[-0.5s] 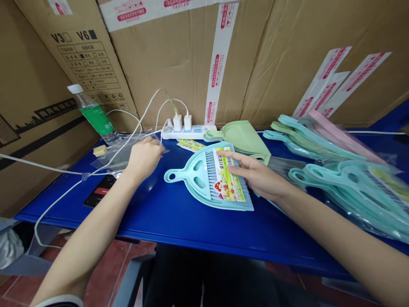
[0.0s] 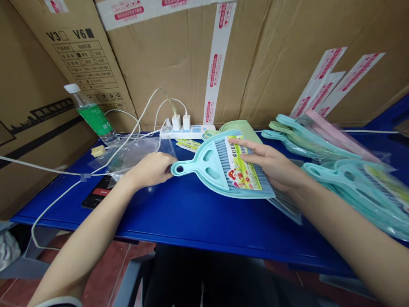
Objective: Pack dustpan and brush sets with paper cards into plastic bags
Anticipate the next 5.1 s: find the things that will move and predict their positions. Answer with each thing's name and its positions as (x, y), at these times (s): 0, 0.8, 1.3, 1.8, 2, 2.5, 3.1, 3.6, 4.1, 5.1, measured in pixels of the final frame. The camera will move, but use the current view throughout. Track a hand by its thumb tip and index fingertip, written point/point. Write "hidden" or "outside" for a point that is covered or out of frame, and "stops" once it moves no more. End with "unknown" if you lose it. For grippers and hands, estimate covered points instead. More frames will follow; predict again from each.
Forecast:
light blue dustpan and brush set with paper card: (227, 167) (222, 168) (220, 169) (220, 169) (220, 170) (219, 167) (210, 174) (210, 173) (208, 175) (192, 176)
clear plastic bag: (139, 162) (156, 183) (156, 181) (156, 181) (155, 179) (155, 176) (166, 180) (168, 178) (178, 178) (186, 179)
left hand: (175, 171)/(172, 176) (179, 168)/(170, 179) (172, 174)/(167, 175) (169, 171)/(169, 171) (166, 170)/(167, 174) (167, 162)/(173, 156) (182, 161)/(185, 156) (148, 165)/(150, 166) (164, 167)/(165, 173) (149, 162)/(152, 165)
right hand: (234, 157)/(222, 140) (229, 159)/(220, 144) (228, 159)/(219, 145) (228, 160)/(219, 146) (228, 161)/(219, 147) (229, 159)/(219, 144) (223, 163)/(212, 148) (223, 163)/(213, 147) (221, 167)/(211, 152) (216, 172)/(205, 162)

